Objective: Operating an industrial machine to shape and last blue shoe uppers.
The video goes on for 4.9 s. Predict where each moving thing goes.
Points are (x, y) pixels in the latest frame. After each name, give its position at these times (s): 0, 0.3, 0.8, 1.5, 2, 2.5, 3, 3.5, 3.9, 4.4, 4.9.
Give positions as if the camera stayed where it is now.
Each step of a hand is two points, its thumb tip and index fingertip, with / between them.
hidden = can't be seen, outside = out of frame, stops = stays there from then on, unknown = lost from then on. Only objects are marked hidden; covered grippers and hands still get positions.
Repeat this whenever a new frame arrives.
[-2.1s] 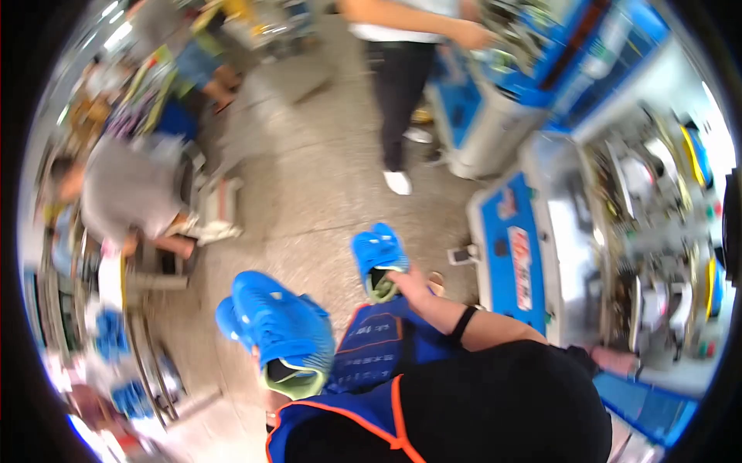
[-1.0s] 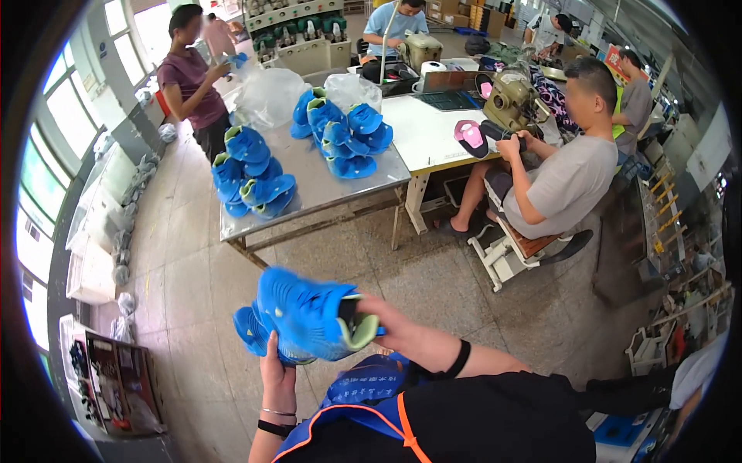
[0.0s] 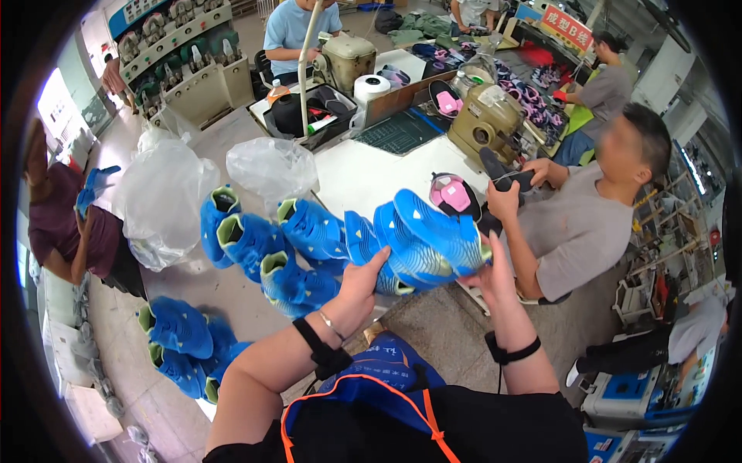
stack of blue shoe uppers: (394, 252) (403, 135) stops
blue shoe upper: (441, 234) (434, 99) (445, 107) (445, 107) (445, 107) (445, 107) hidden hidden hidden hidden hidden
stack of blue shoe uppers: (180, 326) (180, 326) (180, 326) (180, 326) (180, 326) (180, 326) (180, 326) (179, 318) (176, 312) (179, 315) (153, 301)
stack of blue shoe uppers: (180, 370) (180, 370) (180, 370) (180, 370) (180, 370) (180, 370) (180, 370) (173, 353) (176, 354) (168, 348) (168, 373)
left hand: (387, 248)/(386, 245) (382, 115)/(388, 131) (320, 295)/(331, 304) outside (168, 443)/(172, 446) (112, 373)/(110, 365) (141, 311)/(143, 295) (167, 319)/(183, 304) (170, 321)/(187, 297) (173, 323)/(184, 297) (151, 298)/(155, 301)
right hand: (493, 232)/(471, 233) (464, 110)/(461, 122) (384, 246)/(389, 255) (226, 429)/(234, 436) (184, 441)/(187, 446) (169, 416)/(173, 420) (157, 387)/(164, 390) (170, 369)/(174, 368) (174, 365)/(180, 361) (167, 357)/(172, 353) (168, 375)/(169, 366)

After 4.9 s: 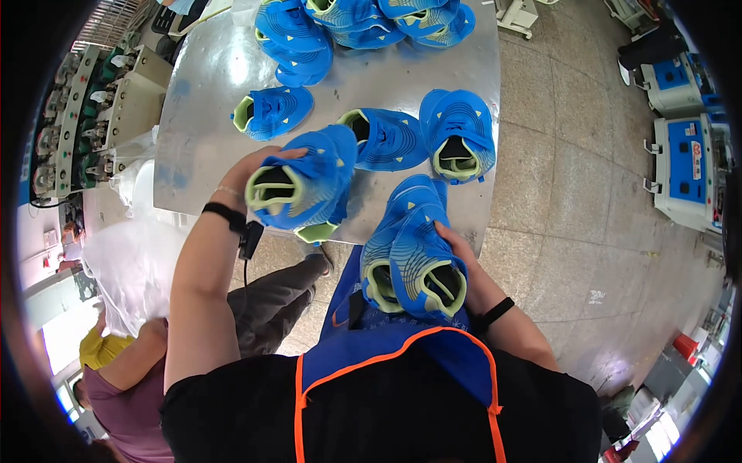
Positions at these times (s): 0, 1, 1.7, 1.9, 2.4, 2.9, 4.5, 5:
stack of blue shoe uppers: (304, 183) (374, 139) (365, 176) (368, 176) (467, 244) (625, 131) (703, 107) (702, 106)
stack of blue shoe uppers: (414, 252) (510, 156) (498, 140) (503, 140) (595, 241) (684, 194) hidden hidden
small stack of blue shoe uppers: (457, 135) (457, 135) (417, 120) (423, 120) (511, 196) (607, 148) hidden hidden
left hand: (305, 151)/(311, 162) (451, 100)/(451, 82) (427, 135)/(414, 123) (431, 155)/(416, 135) (528, 193)/(528, 170) (709, 127)/(707, 130) unknown
right hand: (437, 222)/(415, 226) (549, 102)/(530, 105) (529, 81)/(514, 88) (524, 85)/(508, 96) (625, 230)/(608, 229) (706, 189)/(701, 177) unknown

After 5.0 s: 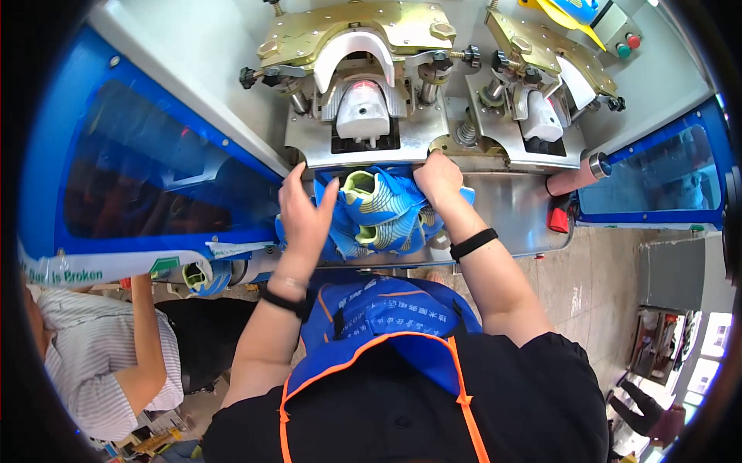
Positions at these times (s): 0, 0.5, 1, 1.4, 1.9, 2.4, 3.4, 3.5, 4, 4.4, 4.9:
stack of blue shoe uppers: (325, 229) (309, 227) stops
stack of blue shoe uppers: (385, 211) (393, 206) (398, 218) stops
blue shoe upper: hidden hidden outside outside (358, 172) (350, 124) (346, 119) (347, 119) (359, 139) (358, 130) (358, 130)
blue shoe upper: hidden hidden hidden hidden hidden hidden hidden hidden (451, 211) (470, 189) (435, 178)
left hand: (332, 184)/(303, 165) (388, 239)/(366, 193) (403, 259)/(383, 216) (403, 263)/(377, 226) (340, 227)/(354, 210) (327, 163)/(347, 158) (326, 156)/(351, 153) (327, 156)/(352, 155) (334, 177)/(357, 178) (344, 177)/(364, 183) (405, 185)/(419, 166)
right hand: (421, 166)/(433, 163) (437, 219)/(456, 195) (473, 221)/(495, 181) outside (356, 249)/(365, 232) (318, 157)/(327, 128) (324, 142)/(329, 130) (327, 143)/(331, 132) (452, 163)/(454, 150) (487, 208)/(489, 208) (486, 284)/(527, 249)

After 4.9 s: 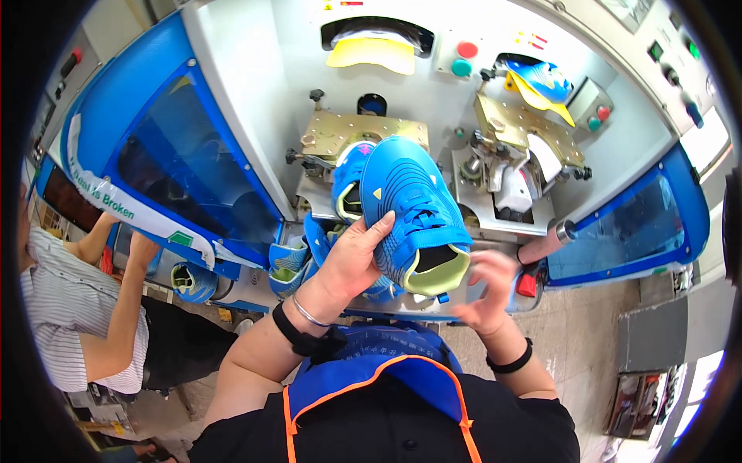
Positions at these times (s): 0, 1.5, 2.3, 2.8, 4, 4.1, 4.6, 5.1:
blue shoe upper: (541, 80) (542, 79) (505, 193) (501, 188) (494, 187) (500, 190) (465, 164) (465, 164)
blue shoe upper: (414, 214) (363, 35) stops
left hand: (390, 211)/(403, 201) (374, 229)/(389, 236) (526, 210)/(528, 216) (528, 194)/(527, 204) (517, 214)/(516, 216) (516, 216)/(516, 219) (504, 233)/(506, 241) (585, 346)/(585, 351)
right hand: (444, 298)/(475, 262) (550, 82)/(562, 77) (545, 217)/(556, 193) (530, 189)/(531, 187) (524, 199)/(528, 186) (526, 202)/(530, 188) (536, 265)/(540, 249) (547, 437)/(545, 438)

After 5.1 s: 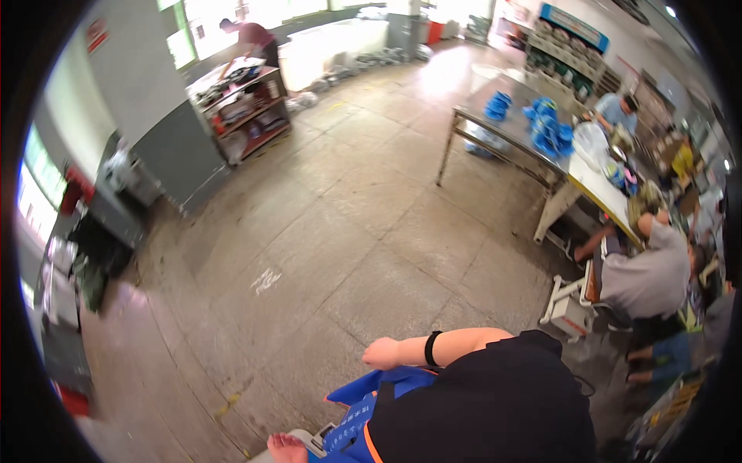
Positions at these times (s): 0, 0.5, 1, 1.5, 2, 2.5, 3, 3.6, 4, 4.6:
small stack of blue shoe uppers: (499, 106) (499, 106) (499, 106) (499, 106) (494, 101) (498, 104) (501, 110) (527, 185) (563, 291) outside
left hand: (266, 435)/(271, 436) (352, 216)/(354, 219) (396, 106)/(397, 108) (397, 88)/(397, 90) (418, 71)/(420, 75) (490, 75)/(490, 78) (533, 99)/(526, 105) (561, 188)/(547, 197) (590, 285)/(576, 295) outside
right hand: (374, 366)/(376, 362) (455, 246)/(454, 247) (488, 136)/(478, 142) (516, 80)/(512, 92) (499, 80)/(510, 91) (503, 85)/(508, 93) (502, 83)/(515, 98) (530, 150)/(544, 164) (575, 266)/(565, 281) outside

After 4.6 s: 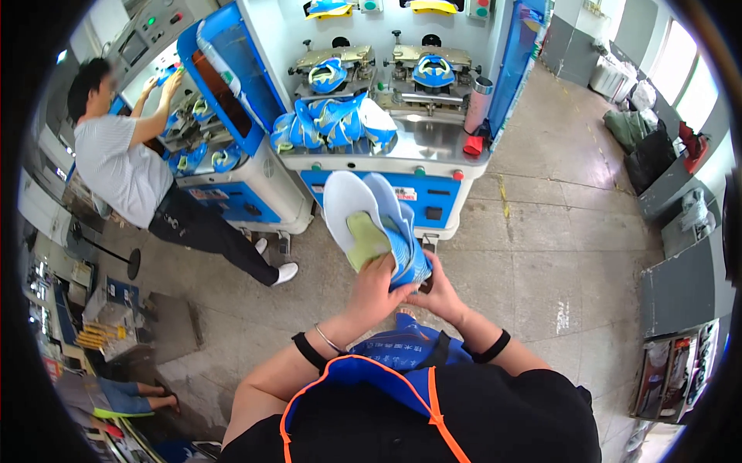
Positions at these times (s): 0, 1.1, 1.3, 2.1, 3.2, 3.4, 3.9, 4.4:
small stack of blue shoe uppers: (377, 229) (383, 89) (379, 95) (379, 82) (351, 46) stops
blue shoe upper: hidden hidden hidden hidden (378, 33) (377, 34) outside (442, 4)
left hand: (413, 285)/(403, 256) (376, 113)/(383, 87) (363, 118)/(378, 94) (382, 106)/(385, 92) (355, 39)/(367, 36) (360, 35)/(373, 33) (333, 50)/(348, 51) (318, 66)/(330, 66)
right hand: (402, 301)/(416, 254) (393, 103)/(393, 102) (390, 106)/(388, 106) (390, 88)/(391, 82) (391, 37)/(402, 30) (375, 51)/(379, 38) outside (468, 22)/(479, 11)

